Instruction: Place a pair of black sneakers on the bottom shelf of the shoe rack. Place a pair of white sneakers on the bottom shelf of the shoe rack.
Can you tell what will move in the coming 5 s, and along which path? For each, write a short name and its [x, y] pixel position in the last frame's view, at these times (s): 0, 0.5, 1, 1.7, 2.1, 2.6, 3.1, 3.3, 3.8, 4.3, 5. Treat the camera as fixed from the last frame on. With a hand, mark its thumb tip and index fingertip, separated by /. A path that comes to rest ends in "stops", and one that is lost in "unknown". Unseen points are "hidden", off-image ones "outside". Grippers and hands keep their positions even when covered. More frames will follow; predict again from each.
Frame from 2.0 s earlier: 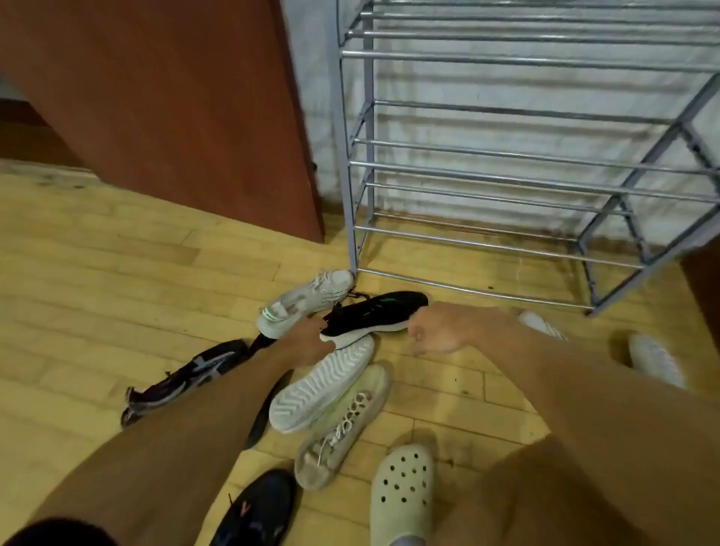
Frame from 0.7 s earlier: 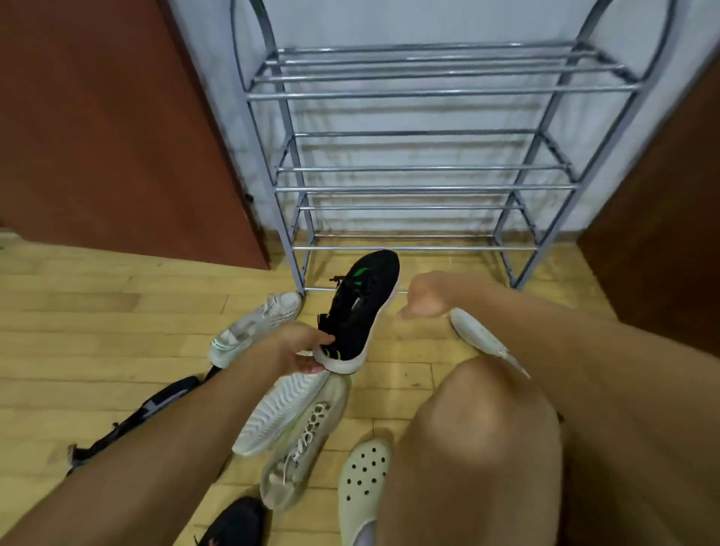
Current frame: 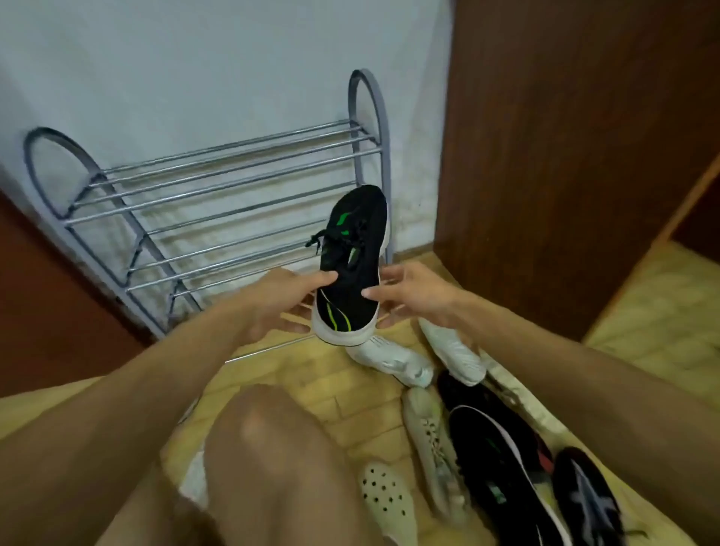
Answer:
black sneaker with green accents: [351, 265] [438, 353] [452, 418] [403, 382] [350, 352] [334, 313] [331, 306] stops
black sneaker with green accents: [501, 478] [501, 478] [510, 483] [483, 404] [400, 342] [368, 303] stops
left hand: [338, 281]/[335, 296] [448, 403]/[442, 389] [448, 467]/[443, 448] [403, 426]/[397, 414] [350, 375]/[345, 373] [334, 328]/[326, 326] [331, 314]/[326, 318] [336, 314]/[329, 325] [375, 353]/[368, 361] [365, 360]/[361, 366] [355, 364]/[353, 366]
right hand: [362, 297]/[356, 290] [477, 363]/[471, 368] outside/[545, 498] [520, 449]/[517, 443] [423, 365]/[425, 365] [381, 321]/[384, 321] [374, 313]/[377, 315] [378, 312]/[385, 314] [403, 365]/[415, 342] [402, 385]/[414, 351] [417, 365]/[426, 354]

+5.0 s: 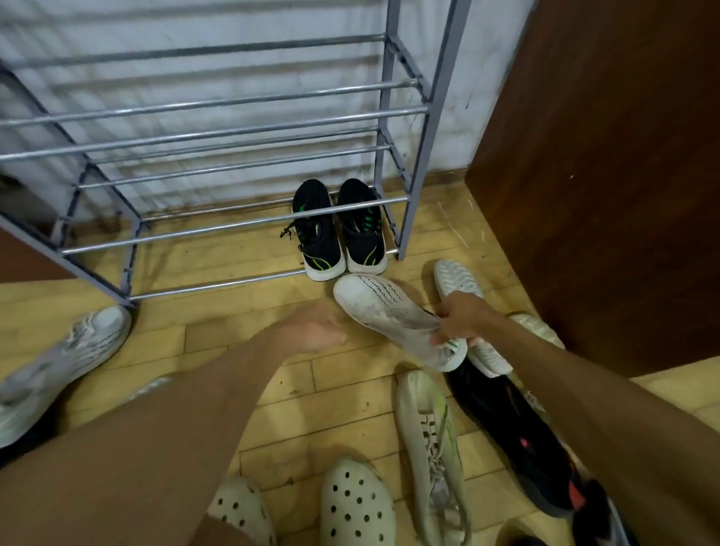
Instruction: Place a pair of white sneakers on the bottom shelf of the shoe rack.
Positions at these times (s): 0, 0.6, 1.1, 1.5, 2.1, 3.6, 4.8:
white knit sneaker: [397, 321] outside outside outside [90, 352] [210, 249] [227, 241]
white knit sneaker: [62, 366] [62, 366] [62, 366] [62, 366] [63, 367] [174, 256] [177, 250]
left hand: [343, 339]/[340, 341] [112, 166]/[91, 149] outside outside [19, 403]/outside [168, 278]/[161, 290] [39, 386]/[53, 376]
right hand: [429, 346]/[442, 329] [147, 179]/[186, 169] outside outside [118, 386]/[146, 380] [214, 276]/[233, 283] [95, 352]/[119, 352]

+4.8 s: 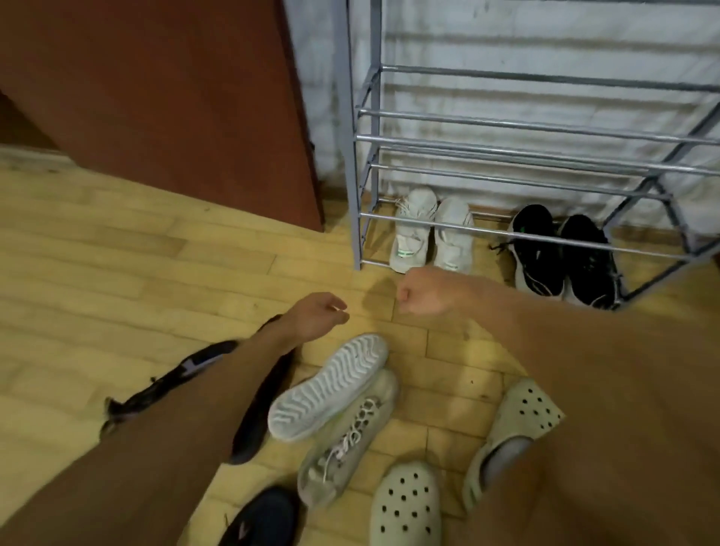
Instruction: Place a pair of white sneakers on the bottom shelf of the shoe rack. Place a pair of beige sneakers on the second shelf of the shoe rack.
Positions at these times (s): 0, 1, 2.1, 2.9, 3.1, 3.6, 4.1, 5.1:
beige sneaker: [349, 439] [346, 440] [305, 355] outside outside outside outside [678, 361]
left hand: [349, 311]/[346, 307] [329, 462]/[309, 459] [272, 464]/[270, 448] outside outside outside outside [718, 440]/[666, 409]
right hand: [401, 303]/[405, 308] [375, 413]/[378, 408] [303, 437]/[319, 398] outside outside outside outside outside

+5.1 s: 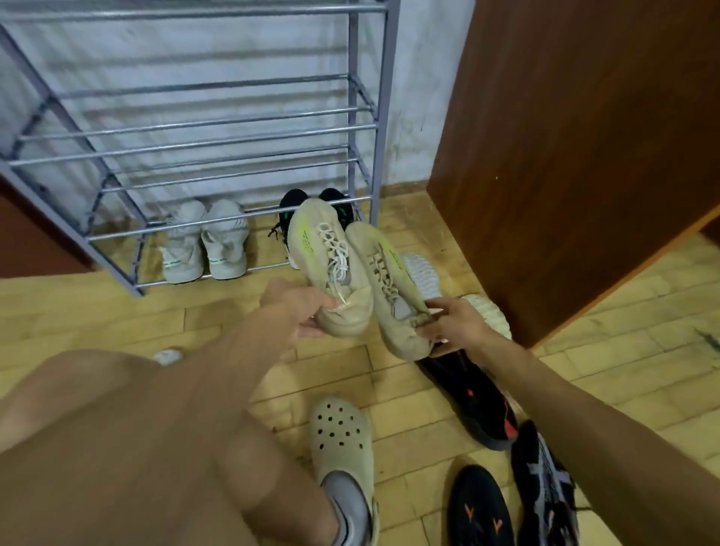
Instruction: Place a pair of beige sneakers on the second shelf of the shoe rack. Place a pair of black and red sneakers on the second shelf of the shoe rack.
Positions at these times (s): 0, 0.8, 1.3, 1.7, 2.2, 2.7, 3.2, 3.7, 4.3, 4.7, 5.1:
beige sneaker: [330, 267] [290, 173] stops
beige sneaker: [389, 289] [329, 165] [331, 167] [334, 173] stops
black and red sneaker: [472, 396] [472, 396] [472, 396] [472, 396] [472, 396] [440, 374] [439, 388] [399, 366] [180, 140] outside outside
left hand: [343, 307]/[327, 302] [287, 182]/[277, 178] [300, 186]/[290, 192] [409, 268]/[404, 269] [472, 418]/[464, 399] [447, 387]/[449, 382] [439, 391]/[436, 381] [402, 383]/[398, 383] [135, 202]/[134, 179] outside outside
right hand: [415, 334]/[417, 305] [339, 188]/[338, 182] [349, 191]/[351, 192] [447, 286]/[446, 287] [521, 449]/[525, 422] [476, 419]/[511, 397] [461, 434]/[478, 427] [439, 413]/[441, 399] [206, 201]/[206, 186] outside outside

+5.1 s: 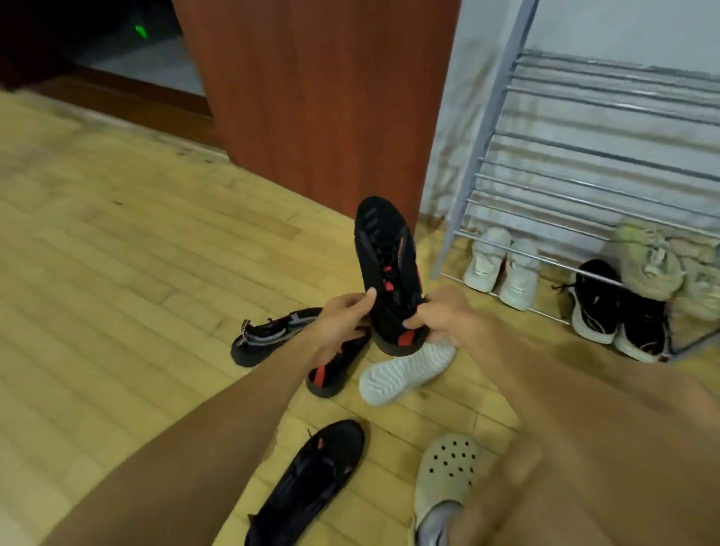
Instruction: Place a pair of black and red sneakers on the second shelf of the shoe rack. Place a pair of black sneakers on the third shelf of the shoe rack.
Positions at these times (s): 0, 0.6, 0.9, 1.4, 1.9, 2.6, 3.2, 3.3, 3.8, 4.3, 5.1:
black and red sneaker: [389, 275] [412, 349] [416, 351] [435, 326] [512, 299] [545, 234] [542, 226] stops
black and red sneaker: [336, 366] [347, 342] [349, 348] [363, 346] [460, 283] [504, 218] [498, 213] stops
black sneaker with orange marks: [307, 482] [307, 482] [307, 482] [307, 482] [307, 482] [307, 482] [307, 482] [307, 482] [307, 482] [310, 491] [371, 348]
left hand: [379, 291]/[381, 301] [338, 361]/[313, 360] [342, 373]/[321, 368] [354, 366]/[349, 368] [448, 306]/[444, 304] [499, 226]/[493, 227] [474, 256]/[459, 250] [460, 278]/[449, 273] [338, 440]/[342, 426] outside/[256, 525] [361, 413]/[351, 398]
right hand: [402, 327]/[409, 318] [424, 377]/[430, 375] [429, 382]/[435, 379] [441, 362]/[445, 355] [521, 334]/[527, 330] [551, 250]/[560, 250] [534, 271]/[536, 271] [520, 281]/[518, 282] [398, 388]/[407, 381] [392, 447]/[389, 431] [386, 382]/[398, 382]

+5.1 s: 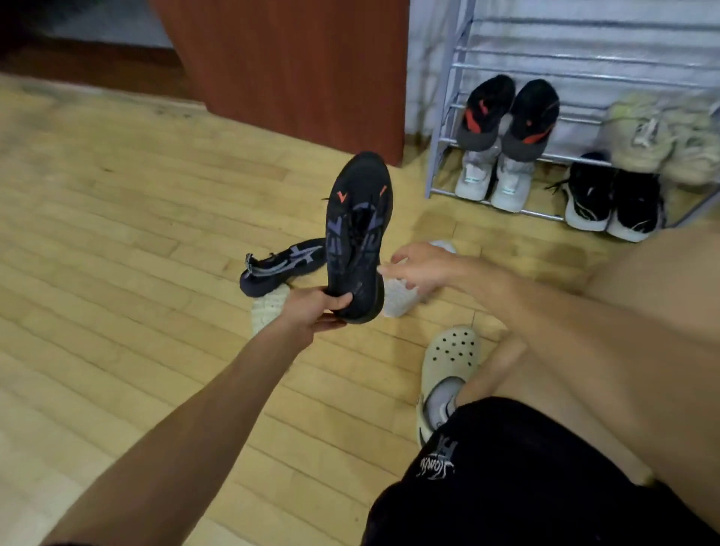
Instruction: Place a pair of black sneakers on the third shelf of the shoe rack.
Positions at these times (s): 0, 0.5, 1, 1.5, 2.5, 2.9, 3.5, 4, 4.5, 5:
black sneaker with orange marks: [358, 236] outside outside outside outside outside outside outside outside outside
left hand: [357, 299]/[348, 291] [578, 83]/[558, 90] outside outside outside outside [710, 67]/[691, 72] [715, 41]/[691, 58] outside outside
right hand: [376, 266]/[390, 271] [620, 75]/[610, 70] outside outside outside outside outside outside outside outside

